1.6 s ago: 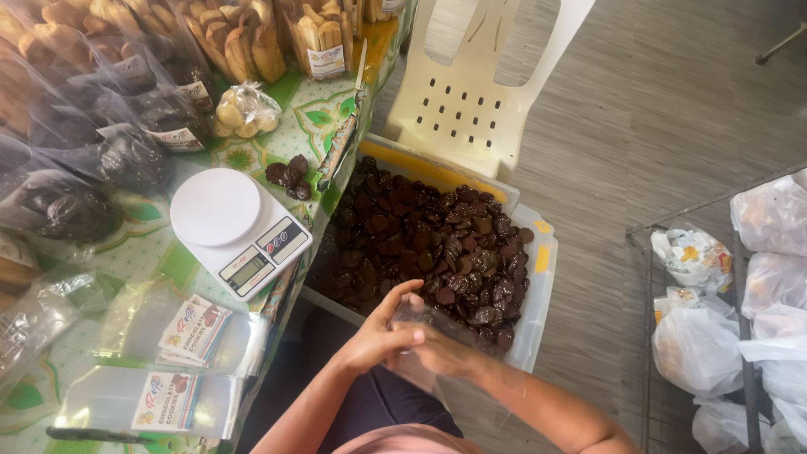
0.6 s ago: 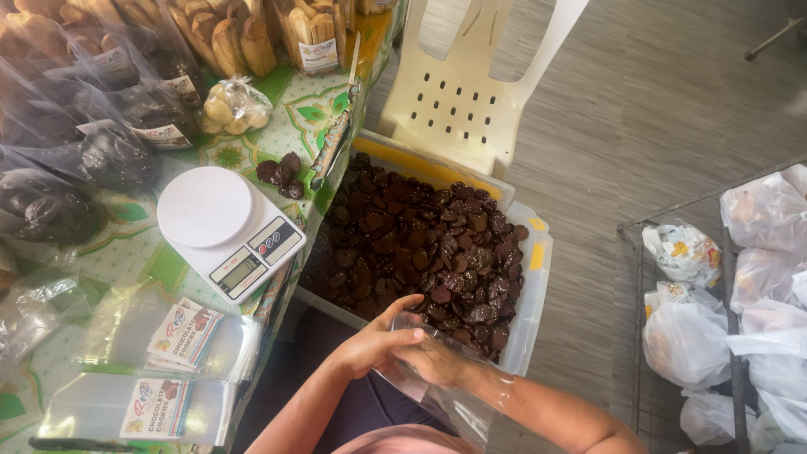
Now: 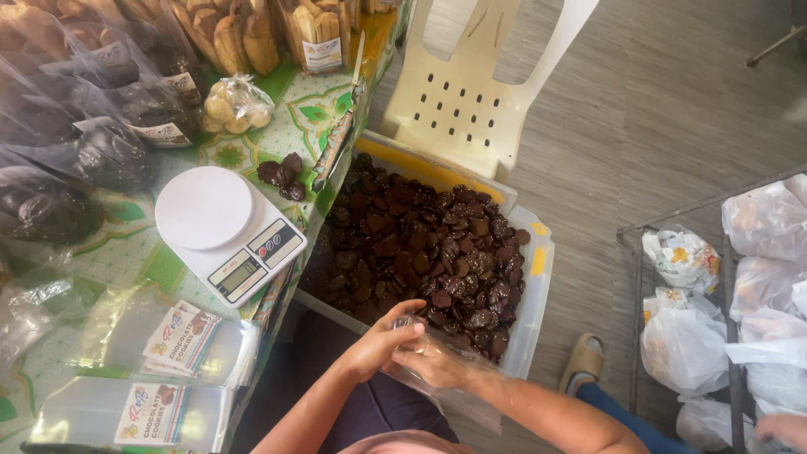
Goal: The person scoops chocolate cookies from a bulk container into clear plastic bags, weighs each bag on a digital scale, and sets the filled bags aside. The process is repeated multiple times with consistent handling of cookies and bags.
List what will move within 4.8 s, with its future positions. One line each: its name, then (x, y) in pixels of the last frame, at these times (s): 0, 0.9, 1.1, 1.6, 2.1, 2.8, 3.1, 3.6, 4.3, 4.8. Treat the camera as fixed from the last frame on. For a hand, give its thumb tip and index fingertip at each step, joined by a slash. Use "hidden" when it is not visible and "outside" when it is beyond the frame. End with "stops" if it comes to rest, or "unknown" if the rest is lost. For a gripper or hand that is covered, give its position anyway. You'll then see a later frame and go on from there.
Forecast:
clear plastic bag: (435, 366) (434, 344) (428, 342) (410, 321) (370, 319) (363, 327) (362, 324) (365, 318) (369, 313) (368, 307)
left hand: (421, 327)/(421, 296) (409, 355)/(420, 299) (417, 334)/(420, 292) (359, 298)/(379, 279) (322, 275)/(361, 270) (323, 280)/(366, 278) (325, 277)/(366, 274) stops
right hand: (394, 352)/(388, 354) (398, 337)/(391, 336) (394, 332)/(394, 342) (426, 322)/(398, 316) (398, 240)/(395, 224) (358, 232)/(364, 211) (368, 255)/(364, 229) (383, 262)/(373, 236) (397, 278)/(400, 253) (422, 245)/(428, 231)

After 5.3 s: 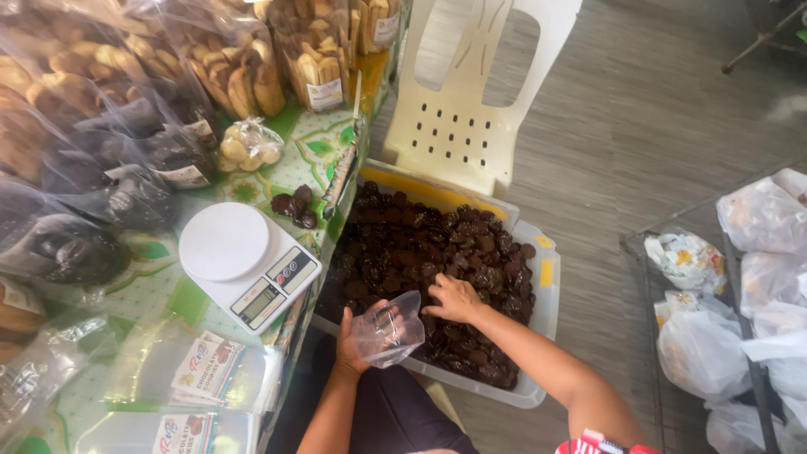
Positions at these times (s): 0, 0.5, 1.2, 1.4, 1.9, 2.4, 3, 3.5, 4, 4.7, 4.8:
clear plastic bag: (388, 332) (389, 330) (387, 329) (387, 328) (386, 334) (386, 333) (389, 336) (350, 352) (361, 353) (362, 347) (362, 344)
single chocolate cookie: hidden hidden hidden hidden hidden hidden (444, 266) (369, 228) (276, 182) stops
right hand: (424, 310)/(433, 294) (444, 305)/(451, 288) (442, 281)/(453, 281) (454, 262)/(458, 269) (459, 260)/(464, 240) (456, 287)/(455, 279) (444, 264)/(443, 258) (350, 234)/(352, 233) (406, 296)/(386, 275) (434, 320)/(418, 280) (432, 319)/(418, 276)

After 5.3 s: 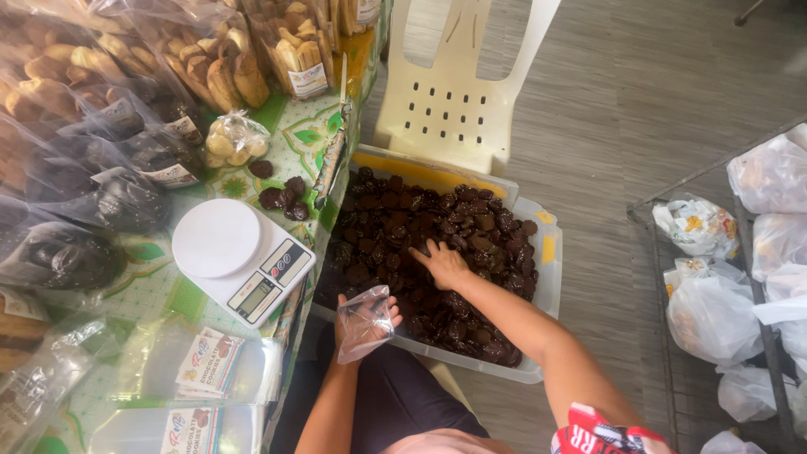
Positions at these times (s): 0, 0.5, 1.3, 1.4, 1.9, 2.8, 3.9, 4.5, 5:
clear plastic bag: (364, 323) (367, 323) (371, 323) (370, 319) (366, 325) (362, 347) (391, 257) (366, 260) (361, 289)
handful of chocolate cookies: hidden hidden hidden hidden hidden hidden (404, 209) (369, 267) (364, 289)
left hand: (336, 293)/(382, 288) (338, 293)/(385, 288) (338, 294)/(384, 287) (338, 295)/(384, 288) (337, 295)/(383, 289) (333, 302)/(375, 293) (352, 254)/(387, 244) (333, 259)/(368, 245) (329, 277)/(369, 262)
right hand: (440, 273)/(412, 244) (429, 246)/(424, 232) (435, 284)/(427, 253) (441, 277)/(432, 252) (437, 234)/(447, 239) (399, 273)/(381, 240) (387, 223)/(396, 192) (411, 292)/(397, 265) (396, 279)/(382, 260)

